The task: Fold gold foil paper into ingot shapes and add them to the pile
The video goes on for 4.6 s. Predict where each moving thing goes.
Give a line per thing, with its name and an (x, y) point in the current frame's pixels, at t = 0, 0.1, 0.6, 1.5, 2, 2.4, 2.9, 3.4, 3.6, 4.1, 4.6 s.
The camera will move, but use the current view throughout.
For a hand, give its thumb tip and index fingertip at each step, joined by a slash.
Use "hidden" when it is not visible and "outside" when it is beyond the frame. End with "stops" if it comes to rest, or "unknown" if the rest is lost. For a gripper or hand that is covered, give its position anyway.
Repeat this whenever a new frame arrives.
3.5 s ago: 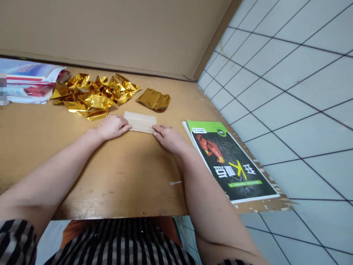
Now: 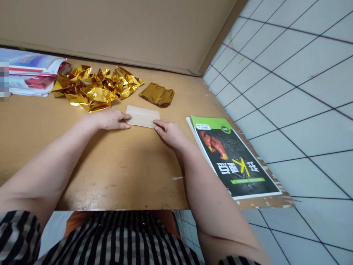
left hand: (128, 127)/(131, 118) (128, 126)/(129, 118) (142, 134)/(143, 124) (148, 136)/(149, 125) (133, 131)/(133, 123) (132, 130)/(131, 126) (131, 129)/(133, 124) (138, 128)/(133, 127) (151, 136)/(150, 123) (135, 134)/(136, 120) (136, 134)/(136, 121)
right hand: (155, 127)/(149, 122) (155, 126)/(149, 122) (148, 125)/(145, 121) (152, 121)/(151, 127) (154, 120)/(152, 128) (147, 122)/(145, 122) (133, 128)/(130, 120) (154, 122)/(148, 121) (154, 122)/(148, 120) (152, 123)/(147, 119) (144, 129)/(143, 119)

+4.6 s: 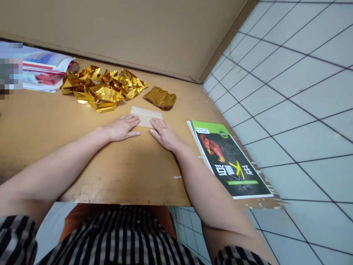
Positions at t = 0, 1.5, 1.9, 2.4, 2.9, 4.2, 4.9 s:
gold foil sheet with pale backing: (146, 118) (148, 118) (149, 118) (149, 121) (152, 122) (148, 121) (139, 118)
left hand: (140, 133)/(140, 121) (137, 117)/(140, 104) (137, 118)/(140, 101) (137, 117)/(140, 117) (149, 129)/(148, 119) (146, 130)/(143, 116) (140, 123)/(140, 117)
right hand: (148, 129)/(146, 120) (157, 119)/(154, 108) (158, 119)/(157, 113) (160, 121)/(154, 120) (159, 123)/(152, 122) (149, 125)/(152, 117) (128, 140)/(131, 132)

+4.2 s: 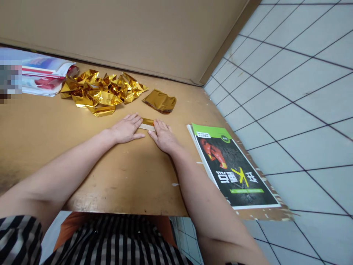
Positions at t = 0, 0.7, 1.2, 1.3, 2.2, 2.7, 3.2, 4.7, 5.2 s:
gold foil sheet with pale backing: (147, 124) (137, 122) (142, 124) (142, 124) (143, 121) stops
left hand: (144, 134)/(141, 119) (138, 126)/(138, 121) (138, 130)/(146, 130) (136, 128)/(143, 129) (144, 136)/(147, 123) (145, 135)/(142, 120) (145, 135)/(143, 121) (145, 135)/(145, 122) (133, 123)/(134, 120)
right hand: (147, 129)/(151, 120) (124, 145)/(128, 136) (145, 131)/(141, 123) (143, 132)/(142, 124) (136, 131)/(140, 120) (145, 127)/(148, 120) (140, 127)/(144, 120) (141, 125)/(145, 119) (148, 127)/(152, 120)

